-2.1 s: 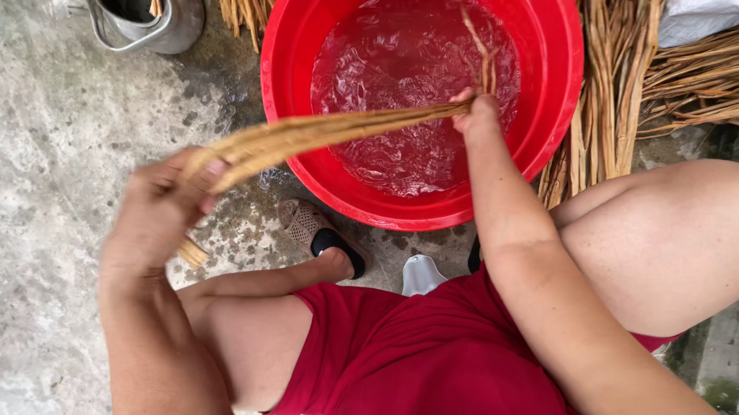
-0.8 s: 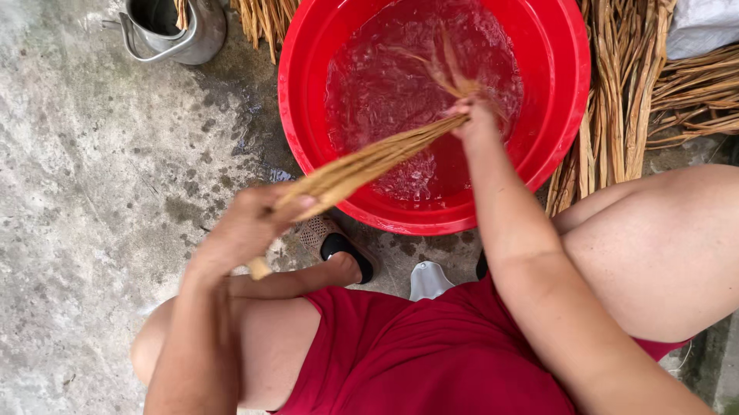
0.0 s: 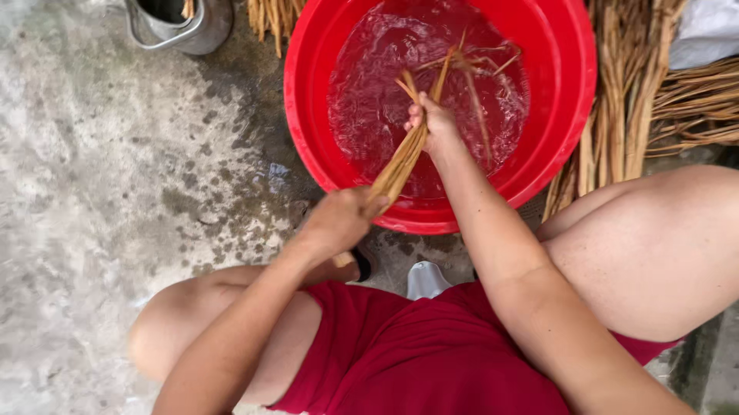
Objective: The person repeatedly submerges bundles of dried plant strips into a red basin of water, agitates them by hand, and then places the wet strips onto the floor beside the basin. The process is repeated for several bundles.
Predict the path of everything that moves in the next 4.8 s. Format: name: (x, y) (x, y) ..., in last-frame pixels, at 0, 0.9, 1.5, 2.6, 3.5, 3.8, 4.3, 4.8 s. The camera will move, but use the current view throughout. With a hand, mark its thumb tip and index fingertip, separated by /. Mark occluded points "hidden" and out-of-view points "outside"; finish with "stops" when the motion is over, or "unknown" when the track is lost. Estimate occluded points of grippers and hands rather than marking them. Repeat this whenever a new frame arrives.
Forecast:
small bundle of dried plant strips: (420, 129) (422, 131) (380, 78) (386, 90) (392, 80) (428, 71) (384, 85) (445, 128)
left hand: (384, 197)/(381, 199) (394, 215)/(381, 229) (377, 117)/(385, 108) (386, 109)/(393, 108) (400, 133)/(398, 125) (384, 132)/(377, 128) (392, 127)/(387, 134) (410, 195)/(399, 202)
right hand: (418, 89)/(407, 93) (410, 112)/(404, 116) (387, 116)/(385, 118) (390, 135)/(391, 133) (403, 135)/(404, 144) (451, 138)/(447, 145) (388, 129)/(394, 148) (443, 107)/(436, 110)

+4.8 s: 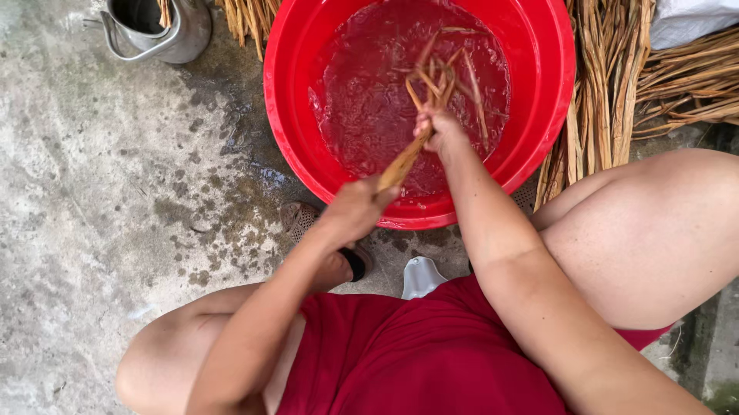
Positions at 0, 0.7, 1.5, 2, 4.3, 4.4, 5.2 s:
small bundle of dried plant strips: (427, 121) (353, 107) (351, 95) (369, 82) (655, 134) (630, 155) hidden
large pile of dried plant strips: (600, 98) (600, 98) (600, 98) (600, 98) (600, 98) (600, 98) (636, 143)
left hand: (394, 190)/(384, 198) (368, 182)/(357, 194) (357, 173)/(352, 182) (338, 152)/(339, 142) (732, 70)/(696, 49) (687, 127)/(627, 94) (634, 131)/(548, 110)
right hand: (425, 100)/(418, 103) (334, 128)/(335, 131) (326, 136)/(326, 133) (474, 49)/(472, 62) (616, 238)/(617, 227) (592, 241)/(608, 226) (648, 134)/(656, 133)

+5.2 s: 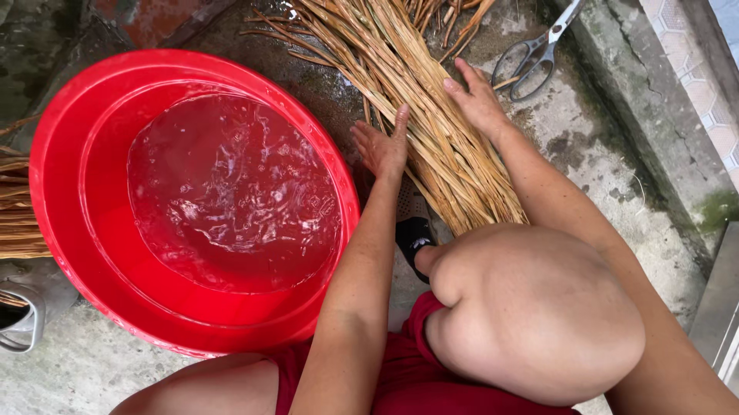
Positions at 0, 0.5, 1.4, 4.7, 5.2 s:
large pile of dried plant strips: (421, 110) (416, 106) (429, 109) (531, 194) (531, 194)
left hand: (418, 86)/(345, 108) (407, 68)/(375, 89) (427, 92)/(428, 104) (172, 264)/(163, 249) (178, 265)/(167, 249)
right hand: (435, 73)/(452, 49) (416, 79)/(424, 80) (418, 157)/(440, 80) unknown

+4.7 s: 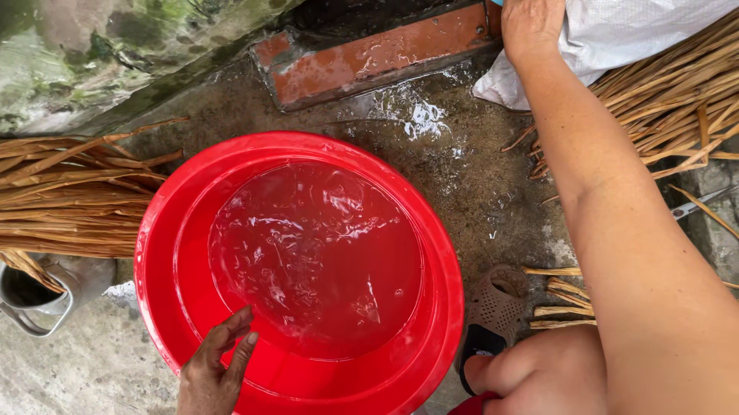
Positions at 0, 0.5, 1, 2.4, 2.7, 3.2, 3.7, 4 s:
red plastic basin: (298, 279) (298, 279) (298, 279) (416, 274) (428, 265) (418, 252) (414, 247) (407, 243)
left hand: (253, 336)/(245, 313) (257, 338)/(249, 315) (235, 333)/(217, 312) (276, 384)/(263, 355) (260, 391)/(261, 351) (190, 331)/(215, 305) (164, 283)/(194, 277) (151, 270)/(177, 263)

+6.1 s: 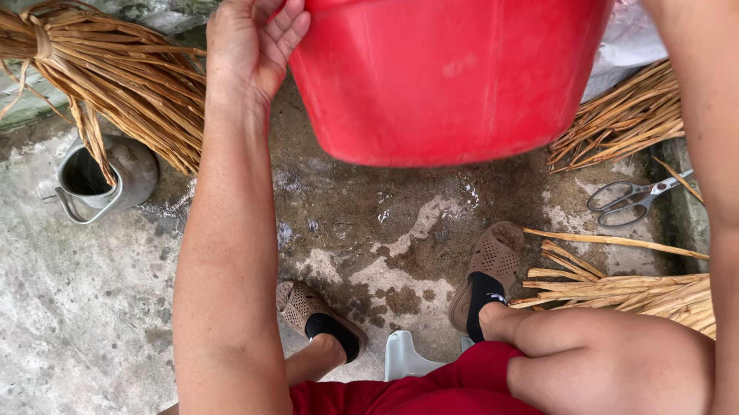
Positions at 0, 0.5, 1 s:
red plastic basin: (448, 63) (463, 32) (442, 99)
left hand: outside outside (223, 57)/(270, 68)

